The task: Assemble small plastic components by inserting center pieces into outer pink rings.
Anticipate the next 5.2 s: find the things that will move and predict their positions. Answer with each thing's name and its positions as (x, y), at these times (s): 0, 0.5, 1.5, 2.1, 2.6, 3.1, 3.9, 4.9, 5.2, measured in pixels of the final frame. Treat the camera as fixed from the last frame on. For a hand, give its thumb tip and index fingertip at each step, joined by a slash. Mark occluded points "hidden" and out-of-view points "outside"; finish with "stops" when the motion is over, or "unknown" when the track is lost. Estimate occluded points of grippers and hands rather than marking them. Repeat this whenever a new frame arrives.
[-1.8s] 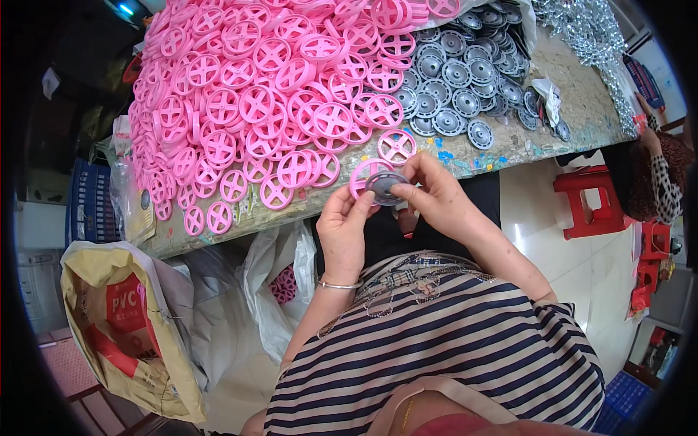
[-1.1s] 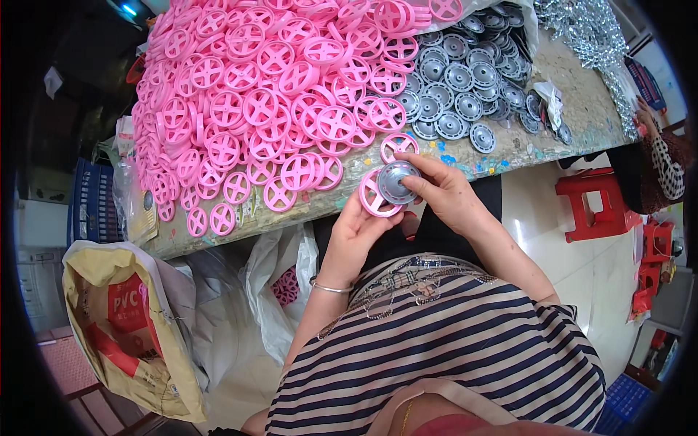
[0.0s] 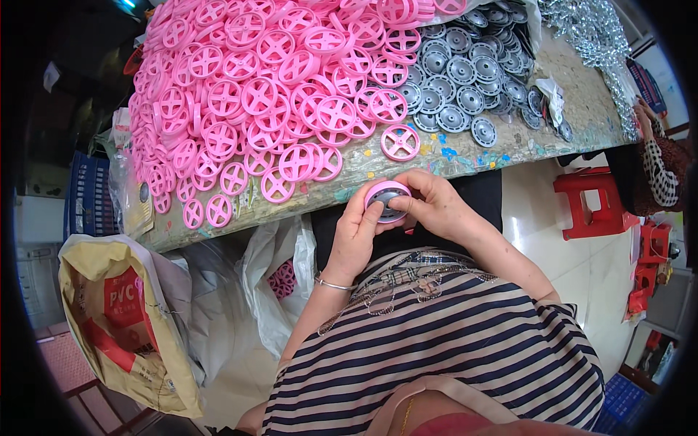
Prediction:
pink spoked ring: (387, 203) (263, 250) hidden hidden hidden hidden hidden hidden hidden
grey center disc: (387, 204) (265, 251) hidden hidden hidden hidden hidden hidden hidden
pink spoked ring: (400, 143) (401, 142) (384, 192) (396, 172) (389, 181) (364, 204) hidden hidden hidden
grey center disc: (483, 131) (483, 131) (486, 126) (405, 170) (391, 182) (365, 204) hidden hidden hidden
pink spoked ring: (388, 106) (388, 106) (388, 106) (388, 106) (388, 106) (388, 106) (391, 106) (375, 190) (374, 184)
grey center disc: hidden hidden hidden hidden hidden hidden hidden (417, 88) (390, 141)
left hand: (378, 202)/(383, 179) (255, 244)/(257, 237) (372, 194)/(381, 183) (382, 186)/(389, 170) (384, 185)/(386, 171) (343, 204)/(349, 190) (316, 217)/(317, 200) (362, 189)/(372, 178) (365, 188)/(369, 171)
right hand: (392, 202)/(387, 190) (413, 163)/(412, 150) (486, 136)/(487, 118) (419, 165)/(405, 147) (395, 179)/(392, 154) (399, 182)/(393, 178) (399, 103)/(398, 107) (412, 92)/(414, 75) (397, 135)/(399, 128)

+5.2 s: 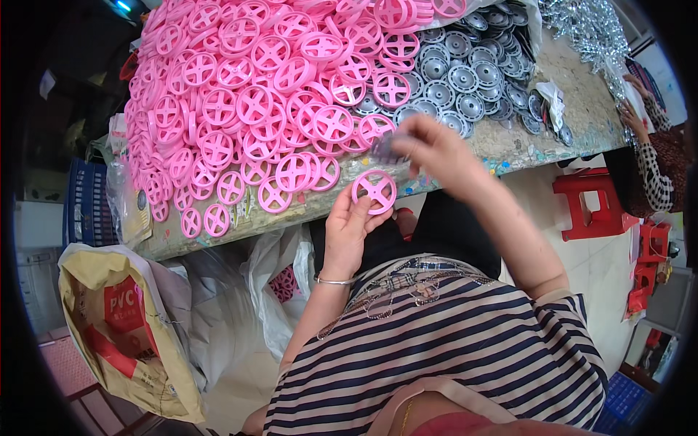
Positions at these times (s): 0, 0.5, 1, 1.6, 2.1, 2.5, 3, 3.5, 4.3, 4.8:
pink spoked ring: (374, 192) (381, 201) (286, 239) hidden hidden hidden hidden hidden hidden hidden
grey center disc: (390, 148) (383, 204) (286, 241) hidden hidden hidden hidden hidden hidden hidden
pink spoked ring: (376, 132) (376, 132) (376, 132) (378, 170) (383, 219) (369, 207) (378, 211) (374, 220) hidden hidden
grey center disc: (409, 118) (409, 118) (409, 118) (409, 118) (408, 121) (371, 209) (379, 211) (375, 219) hidden hidden
white woven sack: (280, 283) (280, 283) (280, 283) (280, 283) (280, 283) (280, 283) (280, 283) (280, 283) (280, 286) (260, 303)
left hand: (365, 197)/(369, 179) (373, 207)/(374, 185) (275, 238)/(277, 225) (323, 224)/(320, 202) (368, 209)/(376, 202) (352, 199)/(369, 189) (368, 212)/(373, 192) (357, 213)/(364, 196) (314, 268)/(310, 263) (319, 310)/(324, 297)
right hand: (398, 142)/(400, 136) (385, 197)/(385, 191) (395, 171)/(394, 154) (382, 161)/(379, 166) (405, 123)/(415, 100) (389, 218)/(367, 195) (386, 210)/(381, 177) (386, 211)/(380, 201) (392, 211)/(387, 209) (355, 245)/(351, 233)

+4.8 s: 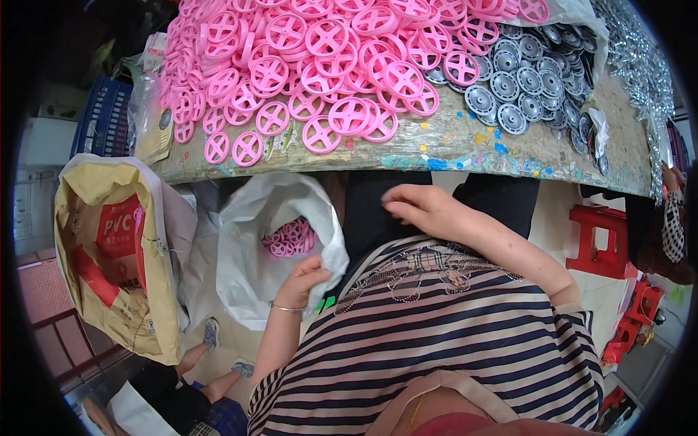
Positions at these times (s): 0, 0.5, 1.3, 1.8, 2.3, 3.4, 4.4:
white woven sack: (279, 249) (288, 243) (310, 235) stops
pink spoked ring: (404, 80) (404, 80) (404, 75) (391, 162) (408, 149) (313, 185) hidden
grey center disc: (480, 99) (480, 99) (480, 99) (480, 99) (485, 87) (312, 187) hidden
pink spoked ring: (421, 98) (421, 98) (421, 98) (421, 98) (421, 98) (421, 98) (399, 161)
left hand: (332, 271)/(340, 258) (325, 241)/(334, 239) (336, 210)/(340, 211) (377, 153)/(392, 146) (388, 145)/(405, 132) (294, 186)/(296, 170) (399, 162)/(405, 153)
right hand: (389, 209)/(385, 197) (359, 202)/(352, 190) (404, 95)/(410, 83) (422, 166)/(421, 149) (476, 97)/(474, 84) (441, 139)/(437, 131) (500, 134)/(502, 106)

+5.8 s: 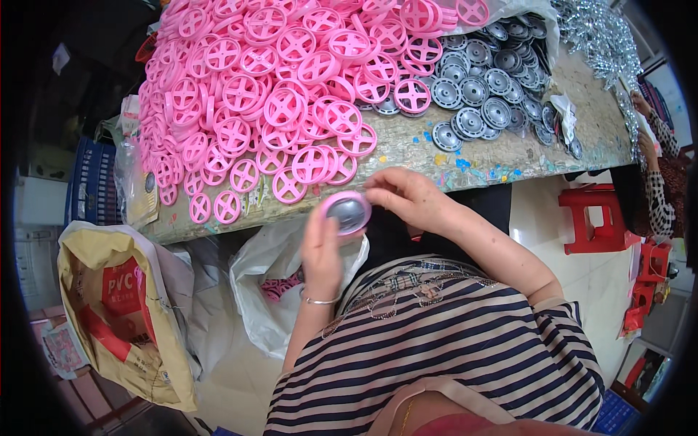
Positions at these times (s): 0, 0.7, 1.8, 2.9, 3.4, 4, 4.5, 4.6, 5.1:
pink spoked ring: (311, 165) (311, 160) (375, 208) (377, 201) (372, 194) (370, 201) (287, 280) (295, 291) hidden
grey center disc: hidden hidden hidden (410, 86) (373, 196) (370, 202) (289, 280) (297, 291) hidden
pink spoked ring: hidden hidden (326, 160) (326, 160) (326, 160) (326, 160) (326, 160) (326, 160) (328, 200)
left hand: (328, 219)/(332, 202) (286, 233)/(294, 225) (362, 207)/(370, 194) (364, 205)/(372, 192) (366, 203)/(361, 179) (356, 205)/(362, 187) (280, 275)/(280, 268) (288, 284)/(285, 282) (324, 209)/(332, 191)
right hand: (368, 195)/(363, 181) (322, 184)/(324, 169) (457, 151)/(450, 119) (419, 95)/(416, 85) (382, 191)/(375, 169) (377, 206)/(374, 186) (352, 181)/(344, 162) (338, 180)/(326, 160) (346, 215)/(345, 201)

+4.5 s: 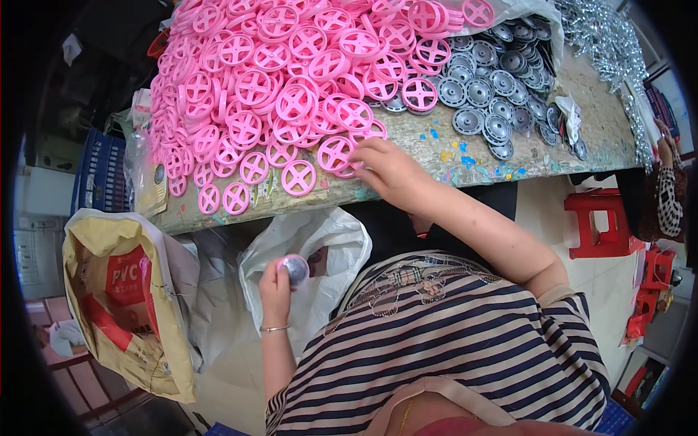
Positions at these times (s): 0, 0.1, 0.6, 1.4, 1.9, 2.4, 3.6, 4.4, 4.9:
pink spoked ring: (292, 271) (300, 284) hidden hidden hidden hidden hidden hidden hidden
grey center disc: (294, 272) (302, 284) hidden hidden hidden hidden hidden hidden hidden
pink spoked ring: (336, 154) (336, 154) (337, 192) (380, 191) (380, 204) (301, 264) hidden hidden hidden
grey center disc: hidden hidden hidden (387, 183) (380, 205) (302, 265) hidden hidden hidden
pink spoked ring: (354, 116) (354, 116) (354, 116) (354, 116) (354, 116) (354, 116) (375, 196) (383, 197) (302, 262)
grey center disc: hidden hidden hidden (451, 92) (451, 92) (451, 92) (456, 82) (384, 199) (303, 264)
left hand: (286, 267)/(286, 261) (293, 277)/(291, 275) (333, 201)/(341, 184) (366, 195)/(371, 179) (370, 207)/(373, 188) (293, 258)/(294, 252) (362, 200)/(372, 187) (376, 203)/(378, 183) (284, 258)/(287, 254)
right hand: (360, 174)/(354, 156) (347, 174)/(336, 153) (354, 206)/(353, 192) (401, 178)/(390, 157) (386, 202)/(382, 193) (384, 163)/(381, 150) (449, 88)/(447, 75) (383, 197)/(384, 190) (352, 177)/(352, 160)

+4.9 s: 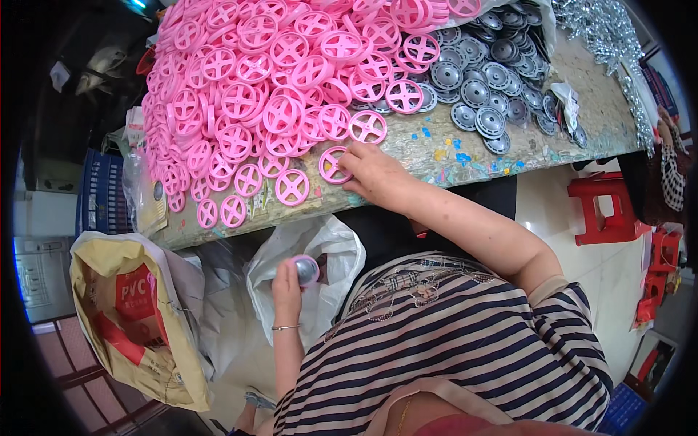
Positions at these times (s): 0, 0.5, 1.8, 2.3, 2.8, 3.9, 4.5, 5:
pink spoked ring: (337, 165) (347, 221) (376, 199) (382, 193) (376, 205) hidden hidden hidden
pink spoked ring: (405, 96) (405, 96) (405, 96) (405, 96) (405, 96) (402, 106) (375, 201) (365, 197)
pink spoked ring: (421, 49) (421, 49) (421, 49) (421, 49) (421, 49) (421, 49) (419, 95) (405, 143)
left hand: (284, 267)/(288, 262) (340, 216)/(330, 192) (372, 205)/(371, 182) (379, 208)/(365, 177) (392, 208)/(378, 182) (316, 215)/(320, 200) (372, 203)/(376, 194) (372, 210)/(356, 182)
right hand: (344, 183)/(343, 166) (356, 213)/(361, 208) (378, 193)/(379, 181) (380, 198)/(377, 189) (378, 205)/(373, 197) (421, 105)/(412, 107) (423, 114)/(418, 88) (419, 158)/(408, 141)

